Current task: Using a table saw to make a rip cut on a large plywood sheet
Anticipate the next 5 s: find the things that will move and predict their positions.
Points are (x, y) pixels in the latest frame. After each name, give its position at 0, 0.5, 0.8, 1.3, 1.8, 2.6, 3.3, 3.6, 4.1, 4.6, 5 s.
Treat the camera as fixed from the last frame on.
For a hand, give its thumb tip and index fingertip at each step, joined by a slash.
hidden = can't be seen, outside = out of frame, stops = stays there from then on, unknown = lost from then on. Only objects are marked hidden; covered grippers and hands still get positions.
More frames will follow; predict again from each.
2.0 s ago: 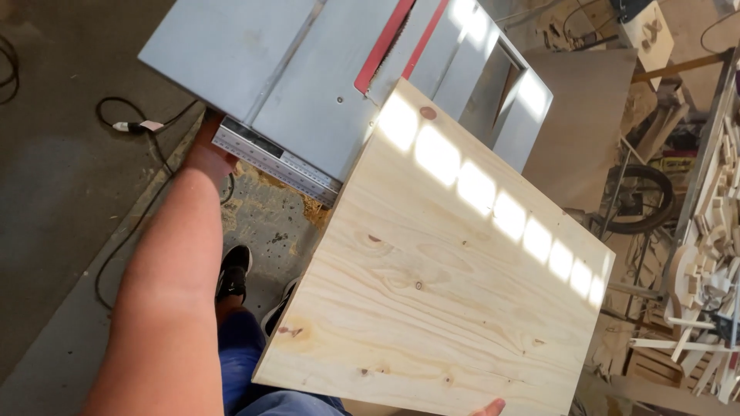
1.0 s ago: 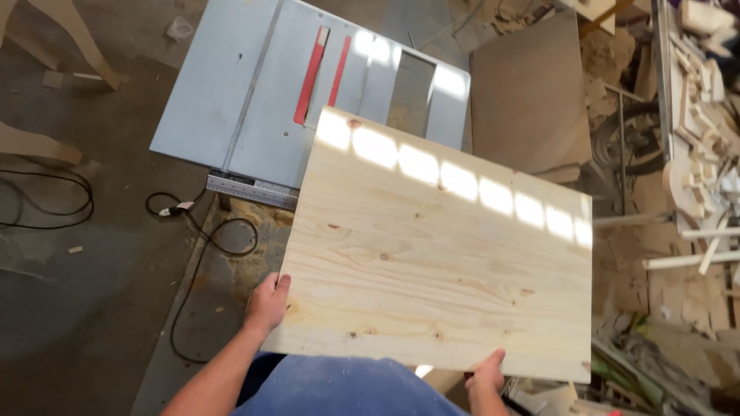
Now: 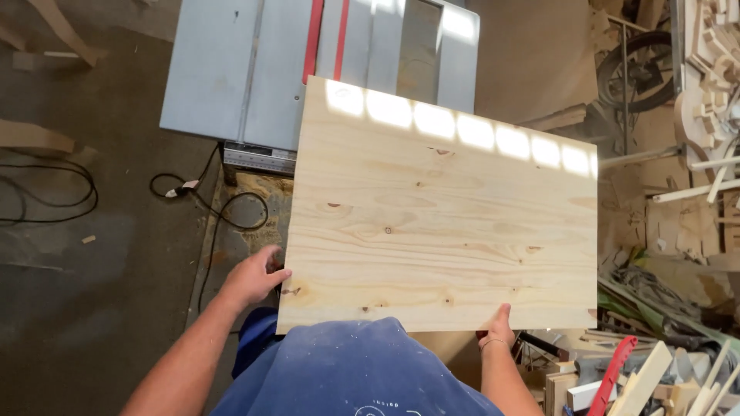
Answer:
large pine plywood sheet: (444, 213) (444, 213) (443, 214) (445, 210) (447, 204) (447, 200) (449, 198) (449, 196) stops
left hand: (290, 272)/(278, 247) (298, 172)/(291, 135) (299, 172)/(301, 132) (304, 170)/(307, 128) (308, 172)/(309, 127) (309, 169)/(310, 124) (308, 166)/(309, 118) (309, 165)/(310, 117) (310, 162)/(311, 118) stops
right hand: (508, 301)/(491, 321) (513, 304)/(499, 322) (516, 308)/(497, 319) (519, 307)/(500, 321) (521, 296)/(505, 321) (522, 295)/(507, 316) (520, 296)/(506, 311) (521, 293)/(506, 308) (519, 291)/(506, 305) stops

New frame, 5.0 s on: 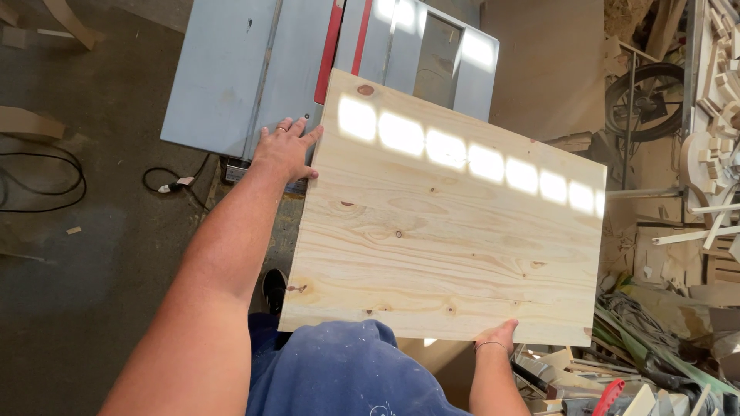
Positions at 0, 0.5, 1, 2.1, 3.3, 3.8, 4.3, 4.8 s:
left hand: (317, 175)/(319, 130) (318, 174)/(319, 129) (317, 173)/(320, 128) (317, 169)/(321, 124) (309, 176)/(308, 157) (308, 196)/(315, 153) stops

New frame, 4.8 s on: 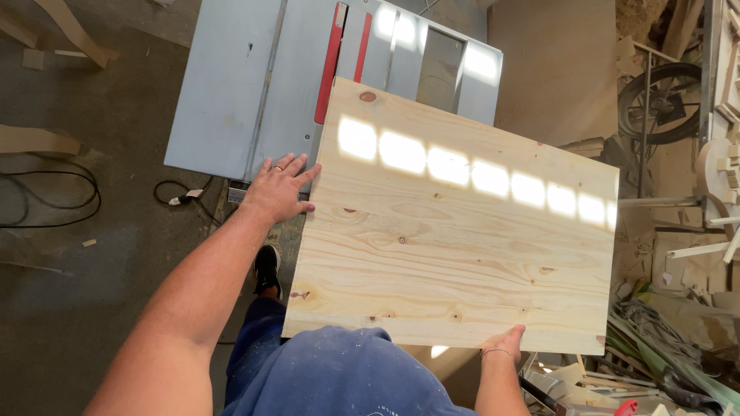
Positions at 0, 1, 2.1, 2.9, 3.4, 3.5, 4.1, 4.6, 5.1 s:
large pine plywood sheet: (460, 222) (462, 218) (463, 214) (464, 211) (464, 209) (464, 208) stops
right hand: (522, 322)/(507, 334) (522, 316)/(509, 330) (523, 310)/(510, 326) (524, 307)/(511, 325) (525, 306)/(512, 324) (525, 305)/(511, 323) stops

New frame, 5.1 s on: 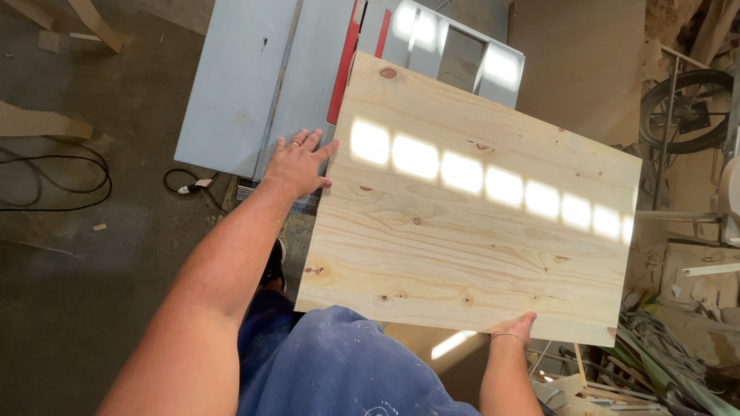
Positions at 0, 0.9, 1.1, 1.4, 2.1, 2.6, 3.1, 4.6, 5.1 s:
large pine plywood sheet: (478, 205) (478, 198) (479, 197) (478, 196) (479, 193) (480, 191) stops
left hand: (330, 183)/(336, 143) (332, 177)/(338, 137) (332, 176)/(338, 136) (332, 174)/(338, 134) (333, 171)/(339, 130) (333, 168)/(340, 128) (333, 165)/(340, 126) (323, 216)/(330, 166) (325, 217)/(330, 166)
right hand: (533, 306)/(518, 325) (533, 300)/(519, 321) (534, 299)/(520, 320) (534, 298)/(519, 320) (535, 296)/(520, 319) stops

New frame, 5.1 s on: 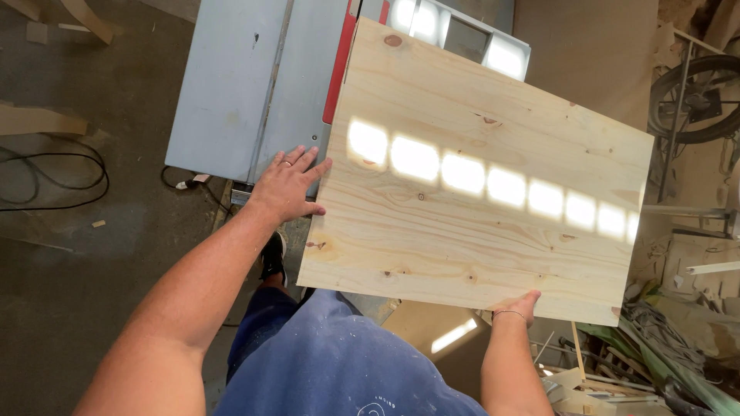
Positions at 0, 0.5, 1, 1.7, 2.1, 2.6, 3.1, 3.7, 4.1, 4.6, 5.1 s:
large pine plywood sheet: (484, 180) (485, 178) (485, 176) (486, 174) (486, 172) (486, 169) (487, 166) (488, 164) (489, 163) stops
right hand: (540, 287)/(524, 311) (539, 285)/(523, 309) (538, 282)/(522, 305) (540, 282)/(523, 307) (541, 281)/(524, 307) (542, 279)/(525, 306) (541, 279)/(524, 302) (541, 277)/(523, 297) (540, 275)/(523, 295) (541, 272)/(525, 292) (543, 270)/(526, 291)

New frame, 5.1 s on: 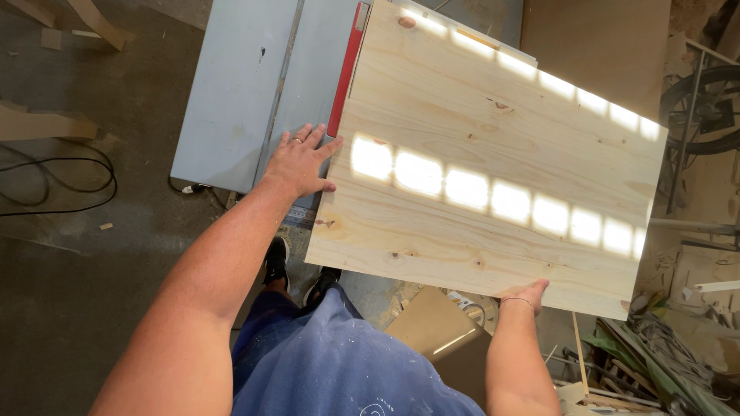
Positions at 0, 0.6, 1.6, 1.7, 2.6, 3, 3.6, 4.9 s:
large pine plywood sheet: (495, 164) (497, 161) (496, 157) (497, 157) (496, 152) (496, 150) (497, 147) (497, 141)
left hand: (335, 189)/(340, 139) (336, 186)/(342, 137) (337, 182)/(343, 133) (337, 181)/(344, 136) (319, 220)/(330, 177) (319, 217)/(330, 175) (319, 214)/(329, 172) (321, 205)/(332, 164)
right hand: (548, 278)/(530, 299) (547, 276)/(530, 295) (546, 271)/(533, 292) (548, 271)/(533, 291) (549, 267)/(534, 289) (548, 265)/(532, 285) (549, 263)/(532, 284) (550, 258)/(532, 279)

